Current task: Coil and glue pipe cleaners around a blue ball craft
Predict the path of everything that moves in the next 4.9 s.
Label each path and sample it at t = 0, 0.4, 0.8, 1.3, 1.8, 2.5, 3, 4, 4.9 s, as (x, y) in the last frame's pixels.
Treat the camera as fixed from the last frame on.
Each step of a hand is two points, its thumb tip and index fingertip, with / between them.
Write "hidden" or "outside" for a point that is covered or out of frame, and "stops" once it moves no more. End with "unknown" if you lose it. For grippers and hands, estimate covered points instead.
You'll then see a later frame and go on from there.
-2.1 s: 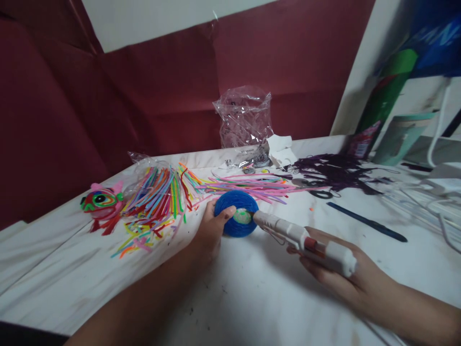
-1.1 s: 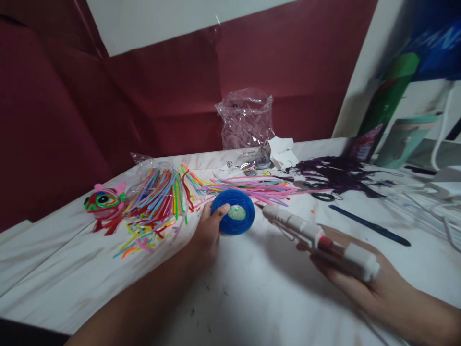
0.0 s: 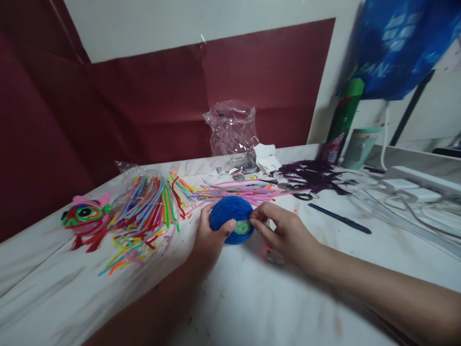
blue pipe cleaner ball craft: (232, 220) (235, 220) (238, 221) (240, 222) (239, 220) (241, 222) (240, 225) (238, 220) (237, 219)
left hand: (232, 219)/(218, 205) (238, 221)/(220, 207) (238, 220)/(223, 210) (243, 226)/(224, 211) (240, 224)/(223, 210) (241, 224)/(229, 211) (236, 217)/(230, 211) (249, 239)/(225, 204) (240, 231)/(227, 203)
right hand: (254, 218)/(254, 226) (256, 221)/(257, 228) (258, 222)/(259, 229) (259, 221)/(259, 228) (258, 218)/(263, 220) (257, 221)/(264, 223) (256, 223)/(263, 225) (258, 220)/(260, 225) (262, 216)/(262, 216)

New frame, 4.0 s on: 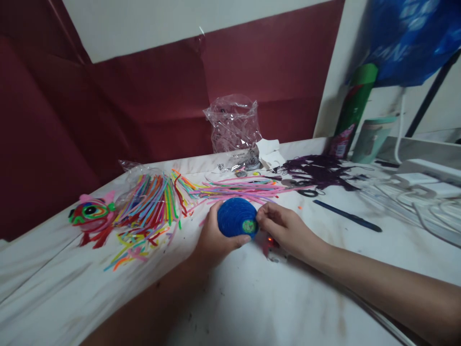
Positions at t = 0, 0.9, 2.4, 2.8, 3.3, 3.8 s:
left hand: (249, 237)/(225, 202) (239, 229)/(227, 201) (240, 226)/(225, 199) (249, 234)/(227, 203) (245, 231)/(223, 201) (240, 228)/(223, 201)
right hand: (258, 218)/(260, 223) (262, 214)/(262, 214) (256, 225)/(251, 207) (260, 224)/(261, 231) (265, 222)/(265, 231) (255, 230)/(251, 200)

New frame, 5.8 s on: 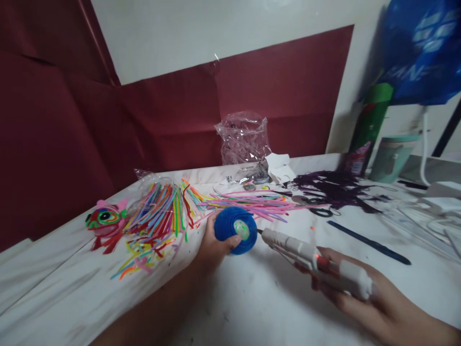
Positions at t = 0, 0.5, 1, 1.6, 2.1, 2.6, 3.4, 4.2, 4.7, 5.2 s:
blue pipe cleaner ball craft: (236, 230) (245, 237) (248, 239) stops
white hot glue gun: (296, 266) (305, 269) (317, 274) (318, 280) (318, 276) (317, 279) (322, 275) (323, 277) (324, 282) (326, 269)
left hand: (240, 236)/(224, 212) (254, 251)/(237, 218) (256, 257)/(240, 220) stops

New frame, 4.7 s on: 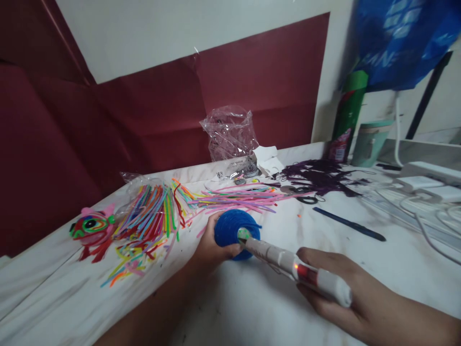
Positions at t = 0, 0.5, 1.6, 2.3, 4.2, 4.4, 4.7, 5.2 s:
blue pipe cleaner ball craft: (236, 234) (236, 234) (236, 234) (236, 234) (227, 231) (230, 235) (234, 240) (235, 240)
white hot glue gun: (298, 269) (300, 257) (298, 262) (301, 260) (283, 257) (283, 280) stops
left hand: (242, 249)/(227, 215) (243, 250)/(227, 215) (243, 250)/(228, 215) (243, 250)/(227, 215) (226, 239)/(217, 211) (232, 246)/(223, 215) (241, 257)/(228, 218) (240, 250)/(228, 218)
right hand: (318, 286)/(316, 300) (306, 271)/(315, 292) (309, 280)/(314, 296) (308, 278)/(315, 296) (311, 264)/(303, 262) unknown

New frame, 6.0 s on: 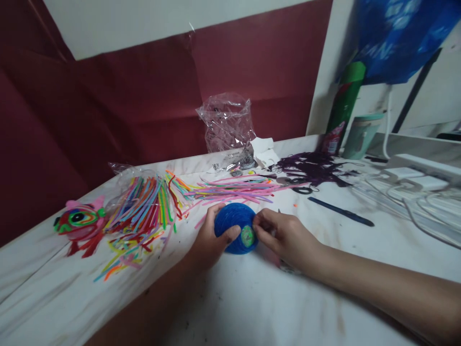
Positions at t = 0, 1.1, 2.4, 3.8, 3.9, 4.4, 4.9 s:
left hand: (240, 227)/(225, 207) (237, 222)/(222, 211) (227, 212)/(221, 213) (233, 218)/(223, 213) (236, 222)/(223, 214) (234, 223)/(219, 213) (238, 227)/(223, 214)
right hand: (257, 228)/(258, 234) (257, 231)/(258, 237) (256, 234)/(256, 242) (260, 231)/(263, 245) (260, 232)/(259, 245) (257, 228)/(256, 236) (255, 235)/(255, 245)

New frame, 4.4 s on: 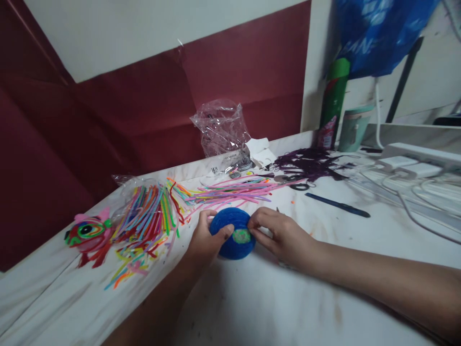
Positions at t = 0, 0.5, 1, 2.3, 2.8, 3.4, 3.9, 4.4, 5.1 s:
left hand: (231, 225)/(218, 216) (235, 229)/(221, 217) (229, 223)/(218, 213) (227, 216)/(222, 215) (236, 230)/(223, 212) (239, 229)/(221, 213) stops
right hand: (253, 227)/(252, 235) (251, 235)/(251, 244) (254, 224)/(248, 228) (249, 249)/(239, 205) (250, 245)/(239, 204) (252, 225)/(239, 209) (255, 225)/(256, 235) (254, 227)/(258, 238) (253, 227)/(254, 235)

